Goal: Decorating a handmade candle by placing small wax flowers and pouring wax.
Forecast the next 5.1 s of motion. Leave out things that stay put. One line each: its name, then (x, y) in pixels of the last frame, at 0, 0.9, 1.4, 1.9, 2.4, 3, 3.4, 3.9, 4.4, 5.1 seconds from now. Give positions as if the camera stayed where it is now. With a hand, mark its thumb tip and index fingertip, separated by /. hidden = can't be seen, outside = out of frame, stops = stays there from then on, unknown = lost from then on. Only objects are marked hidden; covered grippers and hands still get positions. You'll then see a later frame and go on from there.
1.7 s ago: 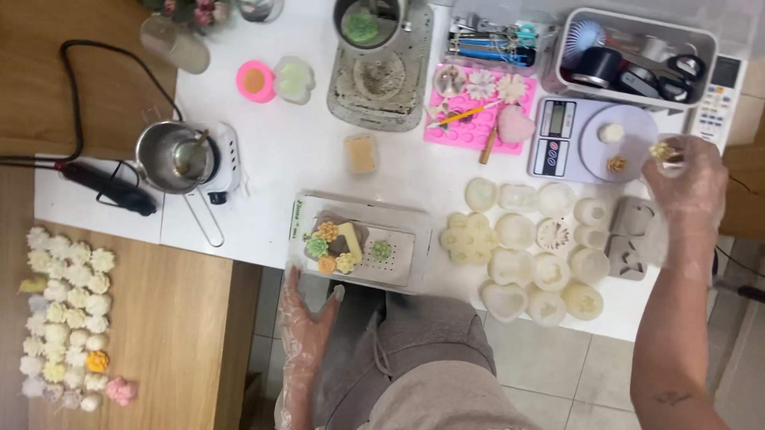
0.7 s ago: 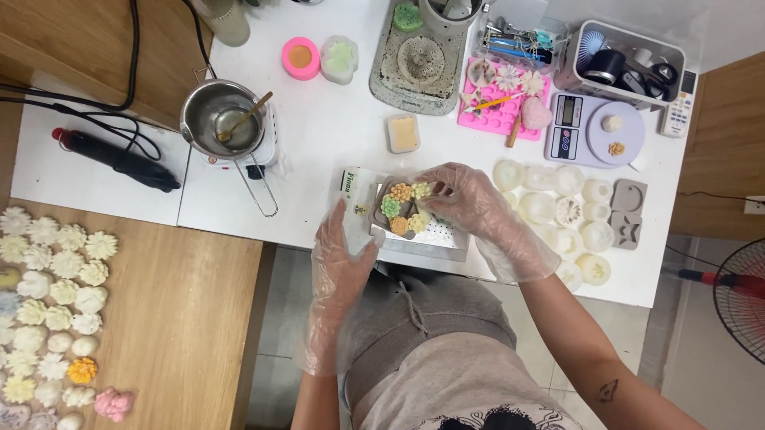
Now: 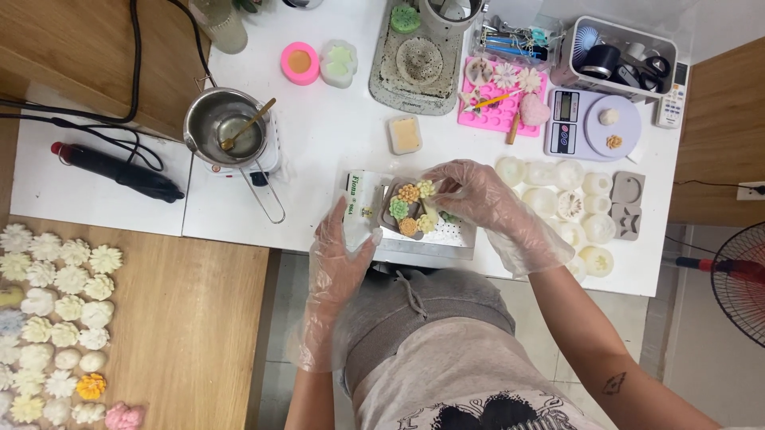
pale yellow wax flower: (426, 189) (425, 189) (427, 188) (429, 187) (477, 206) (470, 208) stops
steel melting pot with wire handle: (226, 127) (226, 127) (226, 127) (226, 127) (226, 127) (255, 129) (372, 142) (391, 145) (399, 152) (371, 155)
small gold spoon: (249, 124) (249, 124) (249, 124) (249, 124) (249, 124) (249, 124) (379, 150) (394, 153) (427, 163) (461, 170)
left hand: (377, 237)/(341, 196) (359, 245)/(322, 209) (278, 238)/(246, 224) (265, 217)/(251, 211) (268, 184)/(283, 183) (287, 199)/(293, 205) (393, 227)/(402, 249) (408, 232)/(414, 253) (408, 237)/(410, 252) (382, 232)/(382, 248)
right hand: (434, 205)/(426, 179) (448, 183)/(439, 157) (430, 198)/(419, 167) (432, 204)/(420, 180) (477, 226)/(466, 198) (485, 198)/(490, 152) (443, 141)/(442, 132) (460, 149)/(439, 155) (494, 133)/(467, 150) (521, 145)/(497, 157)

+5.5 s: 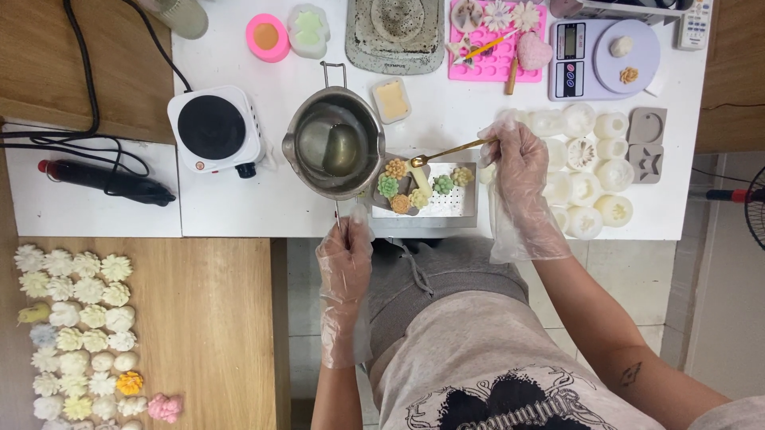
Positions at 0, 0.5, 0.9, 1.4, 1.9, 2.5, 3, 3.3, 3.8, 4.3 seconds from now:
steel melting pot with wire handle: (336, 142) (338, 145) (345, 142) (353, 140) (304, 150) (306, 154) (303, 148) (289, 143) (193, 133) (187, 127)
small gold spoon: (454, 149) (445, 155) (437, 139) (397, 141) (450, 146) (440, 161) (382, 126) (203, 127) stops
left hand: (357, 219)/(358, 239) (359, 222)/(362, 238) (364, 222)/(368, 236) (373, 222)/(374, 237) (336, 225)/(345, 241) (338, 227)/(344, 249) (336, 223)/(345, 243) (326, 217)/(336, 234) (236, 180)/(252, 195) (227, 178)/(241, 183)
right hand: (507, 124)/(487, 140) (491, 141)/(482, 160) (506, 111)/(482, 131) (457, 106)/(437, 125) (514, 119)/(491, 134) (494, 150)/(489, 172) (447, 104)/(427, 114) (409, 107)/(396, 98) (465, 197)/(457, 160) (463, 185)/(452, 158)

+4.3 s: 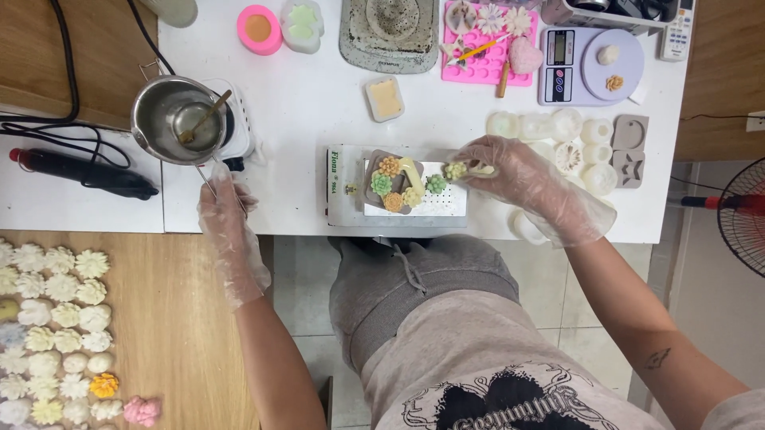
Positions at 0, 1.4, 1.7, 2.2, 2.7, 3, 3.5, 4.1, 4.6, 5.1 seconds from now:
pale yellow wax flower: (454, 171) (405, 162) (403, 162) (402, 162) (405, 161) stops
left hand: (221, 173)/(235, 180) (182, 221)/(125, 233) (204, 210)/(143, 218) (225, 203)/(165, 209) (237, 202)/(183, 206) (293, 200)/(248, 188) (326, 202)/(283, 182) stops
right hand: (463, 186)/(452, 159) (412, 178)/(410, 153) (410, 177)/(408, 152) (409, 179)/(408, 150) (419, 148)/(415, 132) (416, 165)/(406, 144) (409, 170)/(403, 153) (409, 167)/(403, 153) (406, 167)/(404, 153) (414, 146)/(407, 129)

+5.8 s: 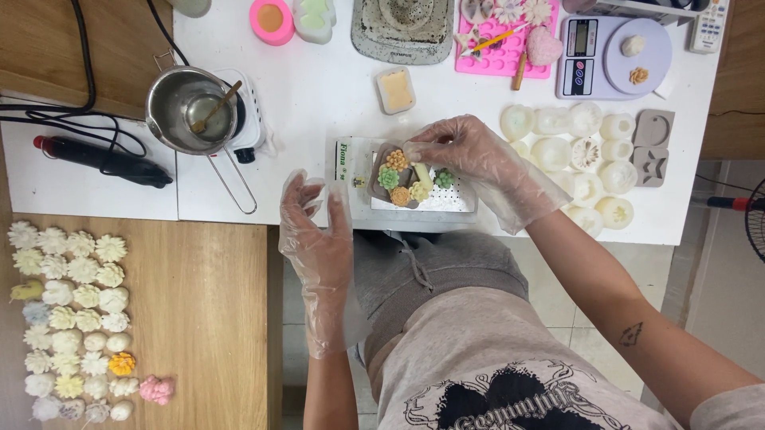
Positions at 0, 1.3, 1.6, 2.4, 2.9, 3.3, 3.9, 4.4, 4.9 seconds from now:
pale yellow wax flower: (416, 153) (415, 152) (413, 153) (400, 162) stops
left hand: (335, 195)/(297, 172) (408, 212)/(355, 166) (406, 215)/(363, 161) (409, 212)/(383, 163) (411, 217)/(384, 168) (409, 215)/(382, 172) (415, 212)/(377, 180) (415, 210)/(373, 180) (418, 212)/(377, 186)
right hand: (414, 159)/(411, 147) (414, 157)/(410, 145) (412, 159)/(410, 144) (463, 106)/(442, 122) (485, 137)/(443, 141) (486, 125)/(438, 142) (462, 118)/(421, 142) (451, 112)/(413, 138) (444, 113)/(412, 139)

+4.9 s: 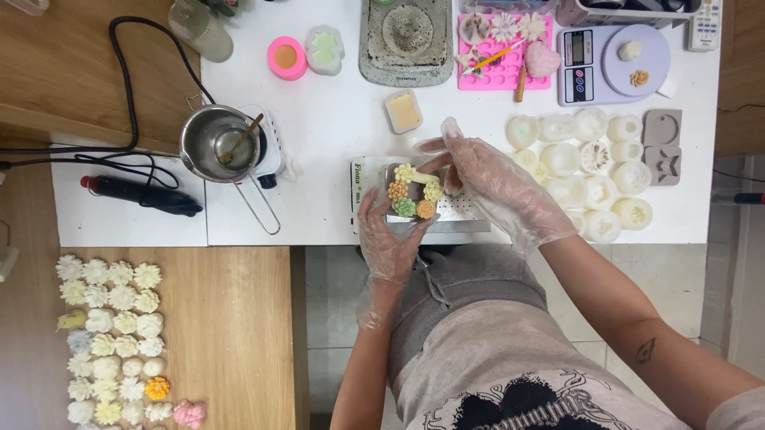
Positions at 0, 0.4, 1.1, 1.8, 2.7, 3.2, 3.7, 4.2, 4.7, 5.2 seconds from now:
steel melting pot with wire handle: (221, 143) (221, 143) (221, 143) (221, 143) (358, 117) (382, 116) (355, 127) (341, 137) stops
small gold spoon: (243, 139) (243, 139) (243, 139) (243, 139) (407, 102) (425, 120) (430, 123) (458, 147) stops
left hand: (431, 222)/(390, 199) (438, 217)/(394, 200) (331, 228)/(308, 229) (271, 196)/(289, 188) (392, 202)/(398, 222) (402, 209)/(401, 220) (382, 210)/(384, 227) (368, 216)/(371, 231) (369, 216)/(372, 233) (369, 215)/(371, 239)
right hand: (448, 127)/(420, 154) (444, 121)/(420, 154) (502, 156)/(499, 145) (294, 114)/(310, 83) (458, 65)/(432, 88) (473, 80)/(448, 106) (478, 78)/(457, 102) (504, 106)/(484, 128) (499, 111)/(482, 131) (501, 117)/(482, 135)

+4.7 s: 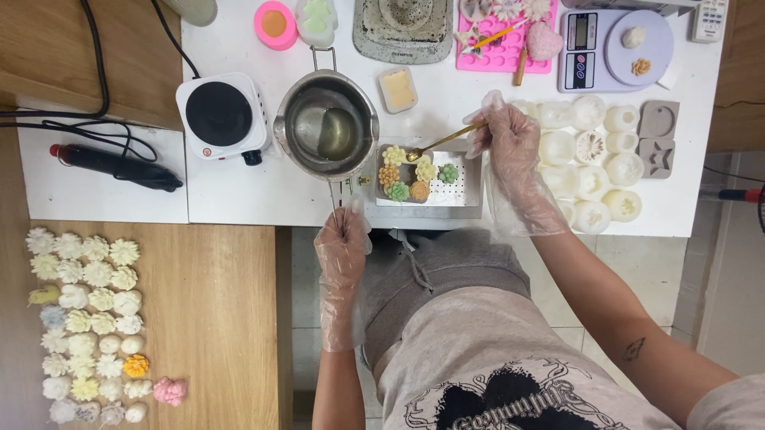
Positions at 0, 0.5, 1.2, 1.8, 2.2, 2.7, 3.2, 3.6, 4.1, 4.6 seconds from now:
steel melting pot with wire handle: (327, 124) (327, 126) (331, 127) (351, 126) (328, 130) (307, 132) (313, 132) (314, 132) (313, 134) (273, 134)
small gold spoon: (447, 139) (445, 140) (450, 134) (397, 132) (429, 132) (453, 145) (450, 146) (448, 150) (448, 138) (286, 125)
left hand: (356, 208)/(358, 226) (356, 207)/(357, 232) (359, 209)/(359, 235) (375, 215)/(377, 231) (360, 214)/(362, 232) (344, 212)/(347, 235) (348, 214)/(351, 234) (348, 214)/(348, 237) (348, 215)/(350, 235) (323, 203)/(336, 216)
right hand: (494, 104)/(475, 124) (495, 110)/(475, 128) (512, 97)/(486, 120) (440, 91)/(423, 118) (479, 89)/(462, 112) (508, 114)/(487, 132) (504, 118)/(487, 134) (501, 121)/(483, 141) (514, 102)/(488, 124) (299, 92)/(308, 100)

